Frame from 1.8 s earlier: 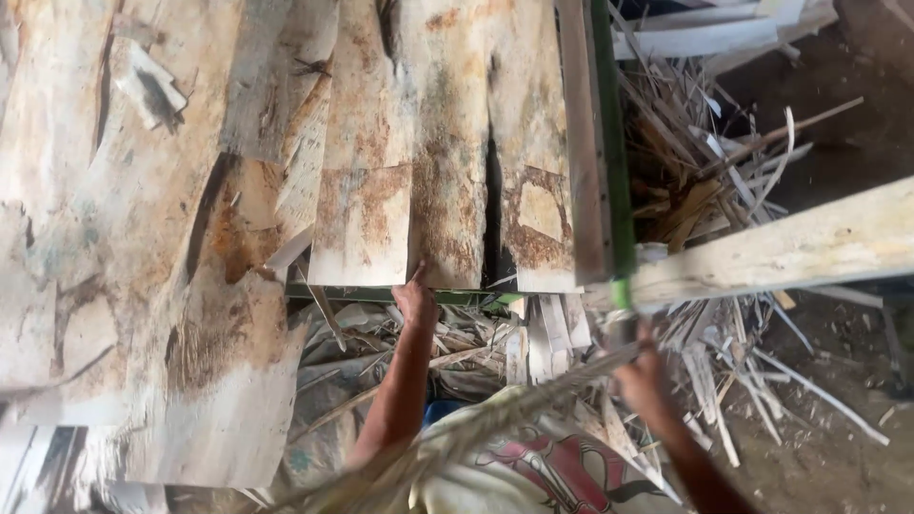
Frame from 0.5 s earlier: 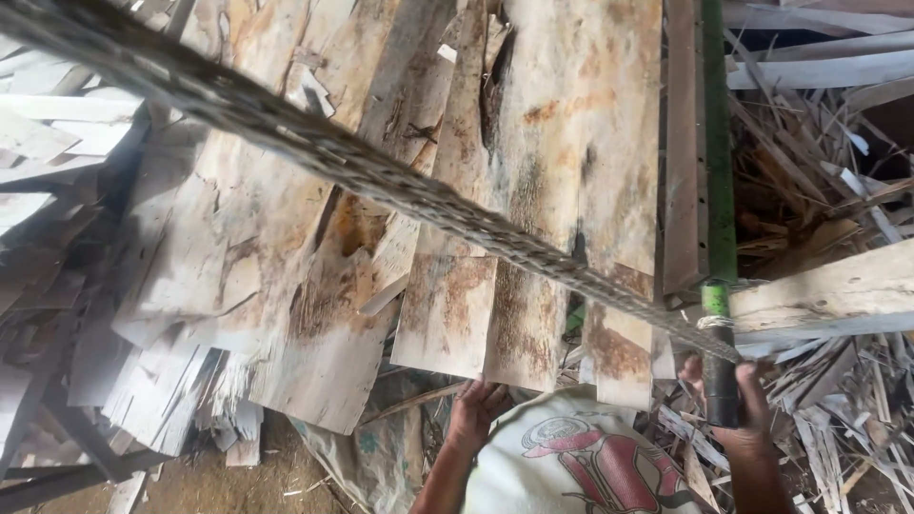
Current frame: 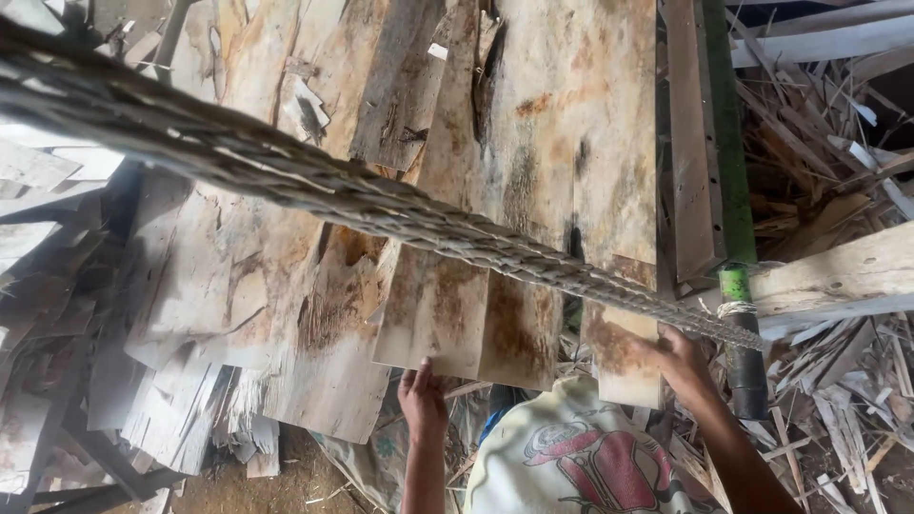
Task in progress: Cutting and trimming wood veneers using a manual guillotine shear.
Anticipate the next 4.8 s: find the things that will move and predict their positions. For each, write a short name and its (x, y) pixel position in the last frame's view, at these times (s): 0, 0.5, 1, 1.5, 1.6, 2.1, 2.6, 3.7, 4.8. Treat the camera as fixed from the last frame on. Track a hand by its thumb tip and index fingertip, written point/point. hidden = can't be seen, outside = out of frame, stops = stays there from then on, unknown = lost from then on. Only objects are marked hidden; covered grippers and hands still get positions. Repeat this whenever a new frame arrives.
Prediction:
large split veneer sheet with dark streaks: (536, 186) (534, 211) (535, 217) (523, 212) (524, 202) (529, 185) (566, 180) (534, 177) (568, 226)
left hand: (426, 362)/(427, 364) (431, 351)/(429, 344) (430, 347)/(427, 338) (418, 344)/(418, 336) (417, 347)/(416, 341) (424, 349)/(436, 349) (495, 341)/(508, 341) (433, 370)/(444, 358) (533, 396)/(539, 403)
right hand: (636, 345)/(658, 328) (632, 352)/(640, 359) (643, 366)/(640, 359) (665, 442)/(660, 436) (652, 388)/(640, 383) (611, 295)/(607, 299) (573, 209)/(582, 196) (627, 347)/(653, 336) (716, 398)/(710, 395)

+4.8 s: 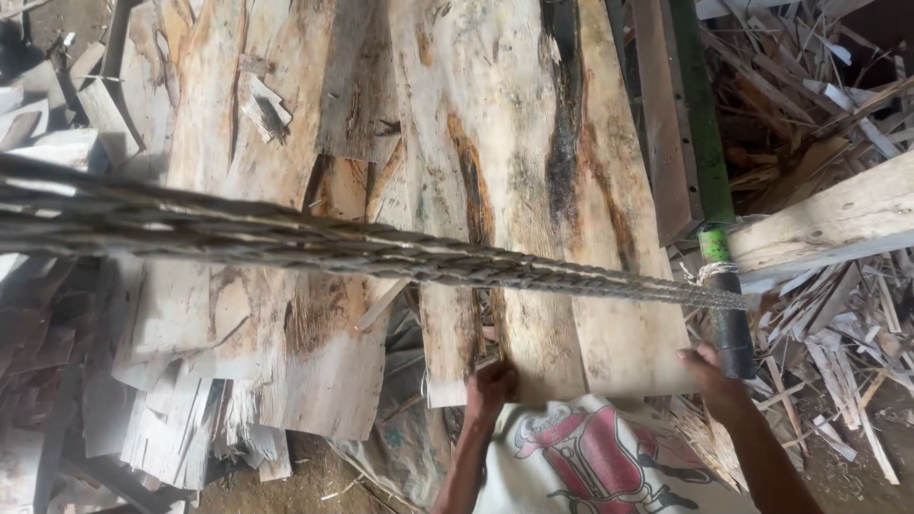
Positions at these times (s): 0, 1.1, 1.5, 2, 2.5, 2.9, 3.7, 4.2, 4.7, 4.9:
green guillotine blade lever: (707, 164) (707, 164) (707, 164) (707, 164) (707, 164) (707, 164) (712, 149) (710, 121) stops
large split veneer sheet with dark streaks: (528, 200) (552, 193) (558, 195) (547, 196) (549, 205) (555, 207) (556, 193) (561, 174) (546, 161) (549, 153)
left hand: (510, 371)/(516, 376) (456, 269)/(454, 269) (408, 265)/(430, 256) (445, 276)/(441, 279) (452, 286)/(448, 273) (448, 275)/(447, 266) (474, 301)/(463, 294) (463, 289)/(458, 260) (474, 244)/(463, 214) (478, 236)/(465, 209)
right hand: (685, 352)/(682, 349) (699, 346)/(700, 352) (704, 365)/(701, 364) (694, 372)/(684, 376) (692, 379)/(682, 373) (695, 388)/(685, 381) (748, 306)/(726, 288) (706, 306)/(714, 264) (721, 303)/(723, 264) (718, 294)/(721, 263)

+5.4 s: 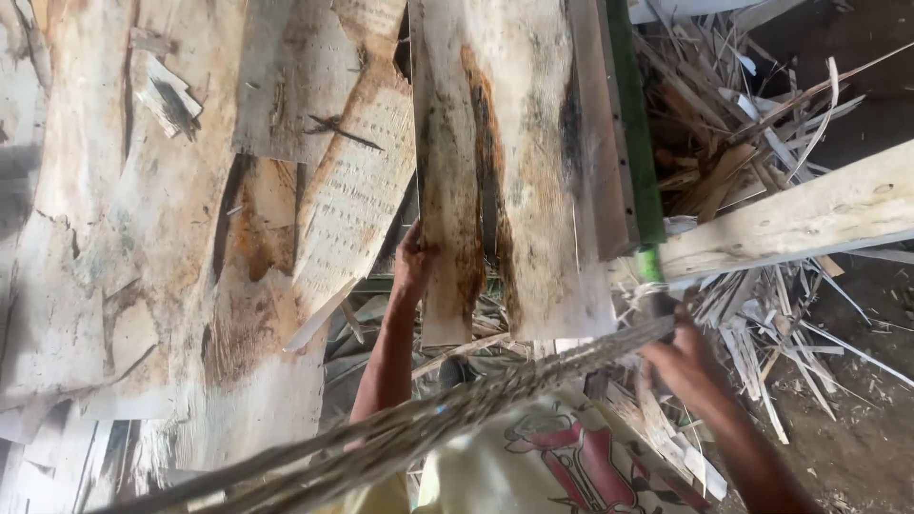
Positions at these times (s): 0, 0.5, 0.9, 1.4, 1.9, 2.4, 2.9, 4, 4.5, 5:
green guillotine blade lever: (638, 171) (608, 176) (659, 188) (663, 202) stops
large split veneer sheet with dark streaks: (511, 171) (513, 158) (502, 163) (509, 197) (510, 204) (498, 218) (491, 215) (344, 233) (302, 297) (202, 336)
left hand: (438, 248)/(427, 212) (448, 226)/(436, 192) (436, 237)/(429, 205) (433, 326)/(433, 324) (429, 291)/(431, 290) (421, 306)/(430, 292) (415, 294)/(410, 281) outside (243, 400)/(213, 396) outside
right hand: (640, 334)/(641, 317) (593, 354)/(602, 336) (640, 343)/(641, 336) (651, 371)/(622, 361) (584, 377)/(584, 365) (593, 341)/(586, 338) (563, 347)/(574, 329) (350, 237)/(353, 242) (306, 371)/(284, 369) (455, 279)/(455, 266)

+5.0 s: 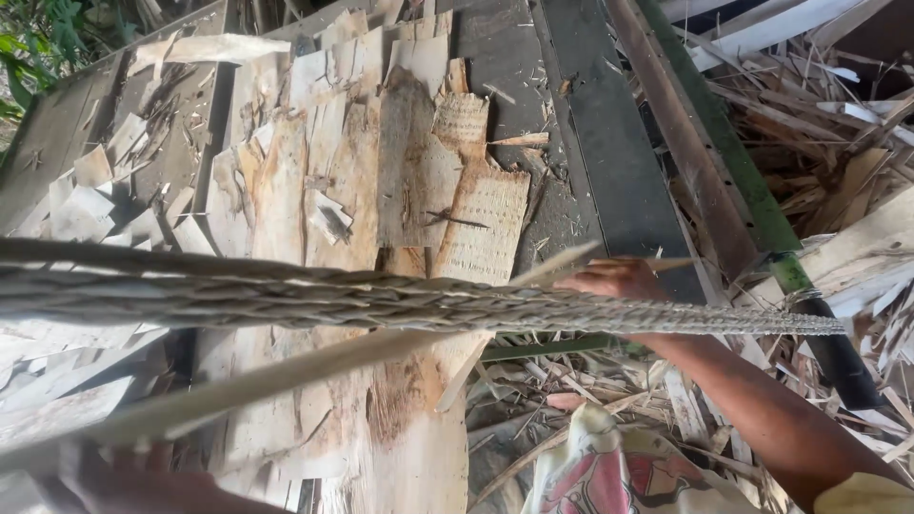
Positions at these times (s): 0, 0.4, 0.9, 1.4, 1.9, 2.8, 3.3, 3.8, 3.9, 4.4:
green guillotine blade lever: (743, 178) (743, 178) (743, 178) (769, 183) (778, 173) (745, 206) (793, 186) (809, 180) (807, 176) (776, 189)
large split veneer sheet with dark streaks: (386, 346) (402, 162) (602, 206) (627, 210) (614, 186) (630, 191) (620, 182) (619, 173) stops
left hand: (37, 423)/(5, 421) (352, 208)/(271, 194) (533, 379)/(541, 368) (578, 380)/(570, 358) (561, 313)/(564, 314) (572, 287)/(564, 270) (564, 255)/(569, 254) (568, 244)/(565, 230) (569, 244)/(564, 231) (567, 250)/(564, 243)
right hand: (569, 290)/(566, 281) (584, 227)/(588, 229) (684, 312)/(684, 306) (854, 350)/(819, 324) (821, 347)/(822, 298) (772, 364)/(783, 341) (820, 343)/(827, 318) (840, 332)/(847, 312) (842, 340)/(845, 315) (809, 355)/(813, 326)

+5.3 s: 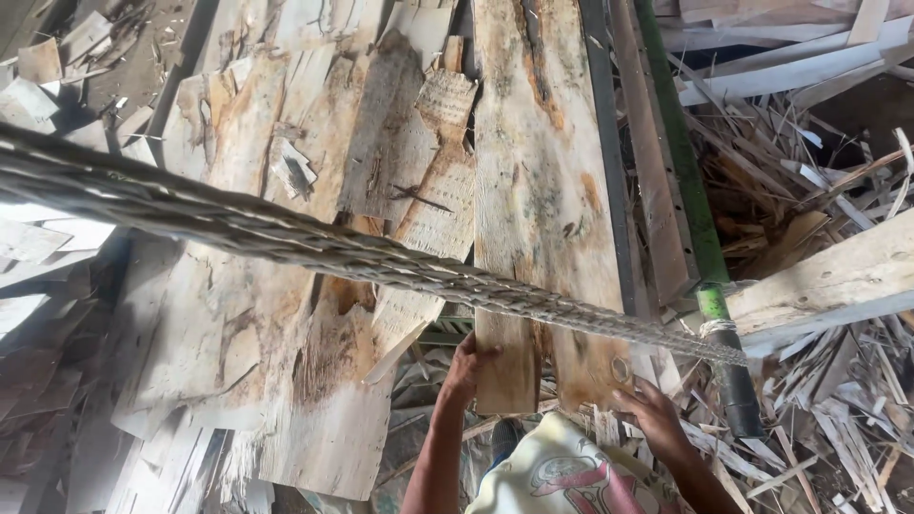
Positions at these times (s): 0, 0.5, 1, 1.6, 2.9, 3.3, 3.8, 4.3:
large split veneer sheet with dark streaks: (546, 207) (542, 219) (533, 226) (386, 271) outside hidden hidden hidden
left hand: (499, 350)/(496, 329) (493, 353)/(491, 338) (492, 351)/(492, 317) (399, 382)/(380, 351) (104, 509)/(111, 494) (345, 428)/(349, 410) (539, 451)/(547, 431) (571, 391)/(575, 384)
right hand: (620, 390)/(628, 381) (623, 414)/(616, 401) (582, 444)/(572, 417) (520, 404)/(522, 373) (109, 467)/(92, 454) (381, 457)/(385, 459) (549, 465)/(549, 468) (649, 402)/(641, 400)

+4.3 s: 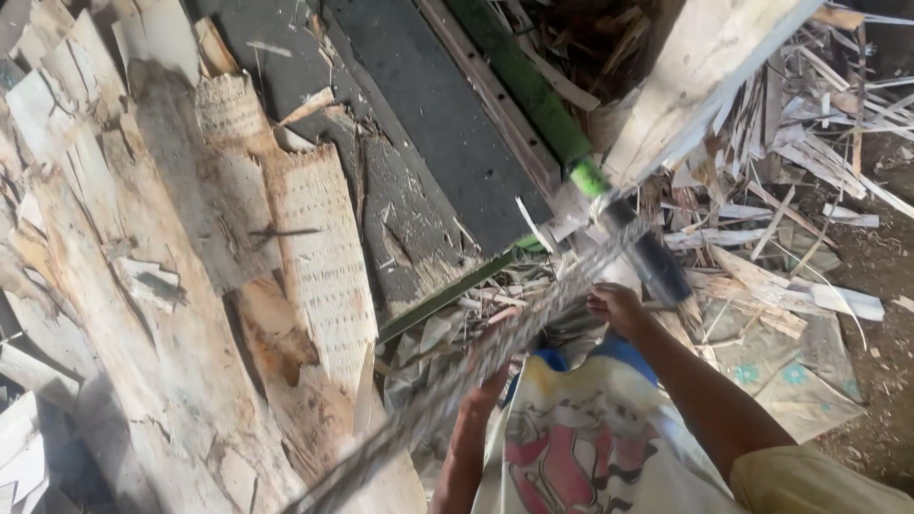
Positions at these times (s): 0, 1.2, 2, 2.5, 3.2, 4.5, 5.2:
tapered veneer offcut with brown stain: hidden (506, 110) (562, 4) (358, 61) (363, 200) (365, 190) (347, 204)
right hand: (597, 287)/(590, 287) (557, 209)/(560, 206) (636, 113)/(634, 153) (534, 209)/(531, 204) (476, 301)/(452, 277) (387, 6)/outside outside

